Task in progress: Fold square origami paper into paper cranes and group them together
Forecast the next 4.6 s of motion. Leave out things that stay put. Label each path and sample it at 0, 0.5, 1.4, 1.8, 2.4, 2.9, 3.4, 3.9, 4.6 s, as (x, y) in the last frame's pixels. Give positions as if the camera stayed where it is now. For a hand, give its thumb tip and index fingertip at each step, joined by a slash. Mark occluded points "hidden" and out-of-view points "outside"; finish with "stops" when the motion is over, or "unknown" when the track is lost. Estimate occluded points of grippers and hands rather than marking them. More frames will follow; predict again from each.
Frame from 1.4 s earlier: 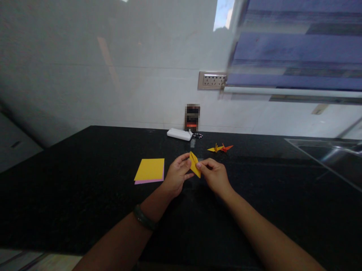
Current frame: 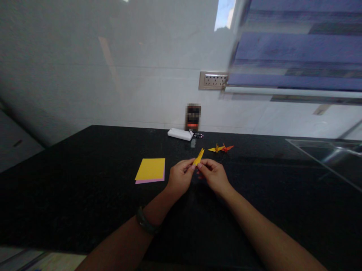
yellow folded origami paper: (198, 159) (199, 159) (199, 161) (197, 165) (197, 170) (194, 162) stops
left hand: (195, 166)/(197, 159) (196, 167)/(197, 163) (195, 166)/(197, 165) (193, 166)/(196, 166) (196, 169)/(199, 171) (193, 163)/(192, 164) (196, 165)/(195, 168) (196, 165)/(195, 167) (195, 167)/(196, 165)
right hand: (198, 165)/(196, 166) (198, 166)/(197, 168) (197, 165)/(198, 170) (202, 166)/(198, 158) (202, 167)/(199, 169) (197, 165)/(198, 168) stops

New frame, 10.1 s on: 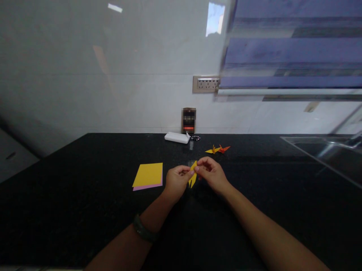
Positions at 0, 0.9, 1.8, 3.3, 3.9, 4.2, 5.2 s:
left hand: (196, 171)/(193, 171) (197, 173)/(195, 174) (191, 168)/(189, 172) (194, 169)/(191, 177) (191, 166)/(188, 174) (192, 167)/(188, 177) (199, 174)/(191, 181)
right hand: (195, 168)/(198, 165) (195, 168)/(198, 167) (194, 170)/(193, 173) (192, 176)/(195, 181) (192, 175)/(194, 181) (190, 179)/(192, 185) (197, 172)/(195, 170)

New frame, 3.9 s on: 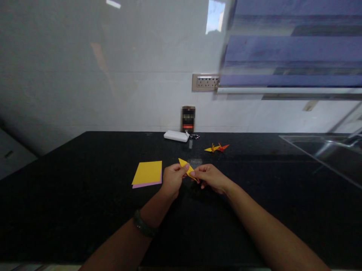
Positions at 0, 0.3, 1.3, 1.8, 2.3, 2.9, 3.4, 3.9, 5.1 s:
yellow folded origami paper: (188, 169) (188, 168) (194, 177) (197, 175) (197, 178) (192, 167) (193, 166) (193, 166) (195, 169)
left hand: (190, 163)/(187, 172) (191, 165)/(187, 174) (198, 172)/(190, 179) (199, 175)/(198, 181) (200, 175)/(199, 184) (195, 169)/(194, 170) (195, 169)/(189, 167) (195, 169)/(188, 167) (195, 168)/(194, 172)
right hand: (191, 173)/(193, 178) (188, 176)/(191, 183) (196, 169)/(194, 167) (192, 172)/(194, 173) (197, 162)/(195, 168) (194, 164)/(196, 168) (194, 166)/(197, 163) (193, 166)/(196, 164) (198, 170)/(195, 171)

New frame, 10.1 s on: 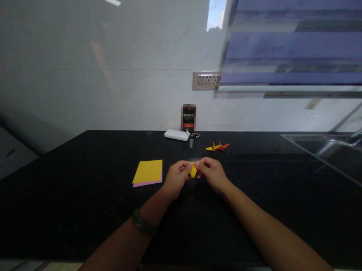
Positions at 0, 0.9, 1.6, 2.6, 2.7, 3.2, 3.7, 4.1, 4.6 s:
yellow folded origami paper: (193, 169) (192, 167) (192, 166) (198, 174) (198, 177) (192, 173) (194, 173) (195, 168) (195, 170)
left hand: (193, 164)/(193, 168) (191, 164)/(190, 163) (189, 165)/(192, 165) (196, 169)/(195, 164) (196, 174)/(196, 172) (195, 173)/(192, 178) (196, 172)/(194, 175) (194, 170)/(193, 174) (192, 166)/(194, 174)
right hand: (194, 164)/(196, 168) (194, 166)/(195, 168) (194, 167)/(192, 159) (199, 169)/(197, 170) (198, 171)/(196, 172) (191, 168)/(192, 173) (194, 172)/(193, 174) (193, 168)/(197, 173) (199, 161)/(197, 171)

